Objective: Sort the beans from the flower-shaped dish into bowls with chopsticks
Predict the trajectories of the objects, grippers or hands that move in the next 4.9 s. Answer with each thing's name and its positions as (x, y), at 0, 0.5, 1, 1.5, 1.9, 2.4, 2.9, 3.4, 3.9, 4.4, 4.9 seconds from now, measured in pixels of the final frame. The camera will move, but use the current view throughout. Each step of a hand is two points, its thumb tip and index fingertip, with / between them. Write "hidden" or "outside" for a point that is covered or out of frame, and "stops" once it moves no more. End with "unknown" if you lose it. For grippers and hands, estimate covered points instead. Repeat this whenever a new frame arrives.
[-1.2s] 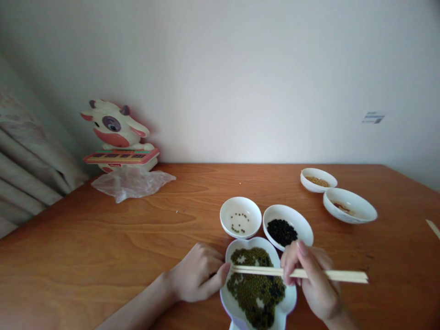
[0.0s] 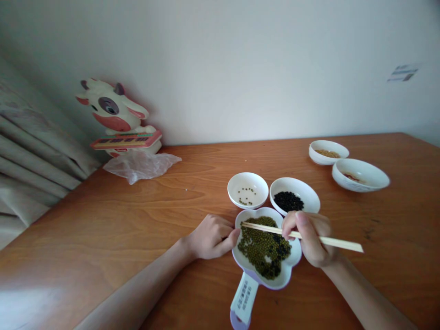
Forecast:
pair of wooden chopsticks: (301, 236) (315, 232) (315, 226) (312, 231) (309, 235) (305, 240) (317, 238) (318, 229) (307, 232) (306, 233) (303, 234)
right hand: (296, 220)/(286, 239) (322, 211)/(298, 238) (316, 199)/(306, 236) (309, 205)/(299, 241) (327, 212)/(294, 244) (301, 215)/(291, 249) (326, 214)/(300, 244) (328, 208)/(305, 235) (301, 211)/(294, 238) (296, 213)/(290, 238) (298, 217)/(289, 239)

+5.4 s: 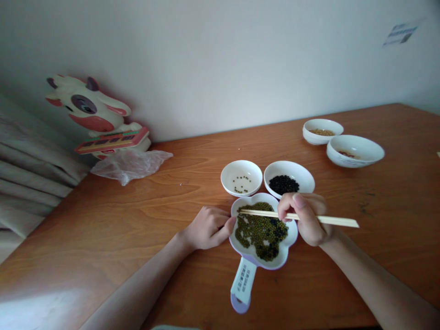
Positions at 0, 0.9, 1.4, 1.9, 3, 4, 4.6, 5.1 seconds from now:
pair of wooden chopsticks: (298, 216) (298, 219) (297, 220) (299, 220) (301, 220) (320, 205) (308, 214) (303, 213)
right hand: (293, 201)/(285, 223) (303, 206)/(286, 226) (304, 208)/(285, 226) (308, 209)/(287, 226) (304, 205)/(286, 227) (361, 179)/(309, 209) (322, 196)/(292, 220) (308, 196)/(287, 220)

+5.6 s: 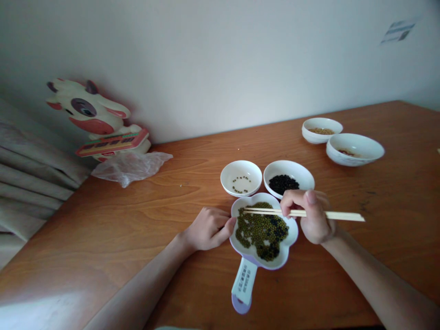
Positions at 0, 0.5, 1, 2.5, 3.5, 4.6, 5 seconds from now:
pair of wooden chopsticks: (304, 214) (331, 209) (321, 209) (326, 207) (304, 213) stops
right hand: (308, 196)/(288, 221) (376, 190)/(314, 212) (349, 187)/(303, 215) (359, 184)/(309, 209) (312, 194)/(290, 220) (317, 191)/(291, 219) (312, 191)/(291, 220)

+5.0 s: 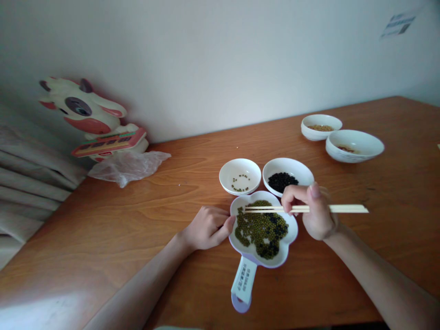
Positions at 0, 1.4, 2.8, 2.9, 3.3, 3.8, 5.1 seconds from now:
pair of wooden chopsticks: (307, 209) (304, 213) (311, 210) (317, 207) (326, 200) (307, 209) (301, 213)
right hand: (311, 188)/(291, 217) (304, 194)/(289, 219) (326, 188)/(294, 217) (346, 183)/(301, 214) (370, 177)/(310, 198) (316, 186)/(289, 217) (308, 196)/(286, 220)

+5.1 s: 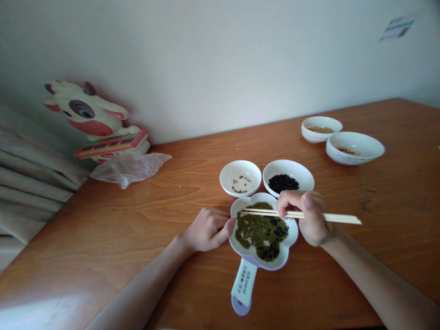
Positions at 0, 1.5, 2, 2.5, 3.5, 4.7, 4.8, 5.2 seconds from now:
pair of wooden chopsticks: (301, 215) (321, 206) (316, 215) (302, 217) (330, 204) (299, 213) stops
right hand: (308, 198)/(286, 223) (359, 189)/(302, 206) (335, 195)/(301, 224) (313, 196)/(289, 226) (382, 181)/(316, 205) (316, 189)/(290, 222) (315, 190)/(290, 223) (319, 191)/(290, 222)

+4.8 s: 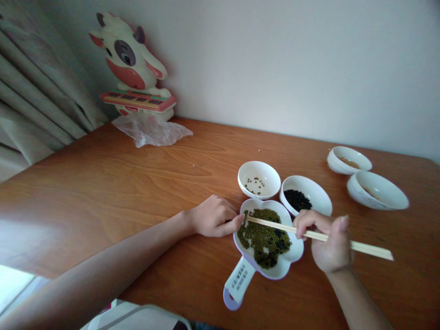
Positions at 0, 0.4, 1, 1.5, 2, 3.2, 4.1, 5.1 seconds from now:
pair of wooden chopsticks: (317, 236) (318, 237) (317, 239) (322, 240) (325, 241) (351, 227) (344, 233) (326, 234)
right hand: (346, 219)/(301, 241) (354, 222)/(302, 240) (351, 225)/(301, 243) (355, 226)/(307, 243) (354, 229)/(308, 244) (433, 231)/(344, 223) (402, 221)/(329, 236) (370, 219)/(312, 236)

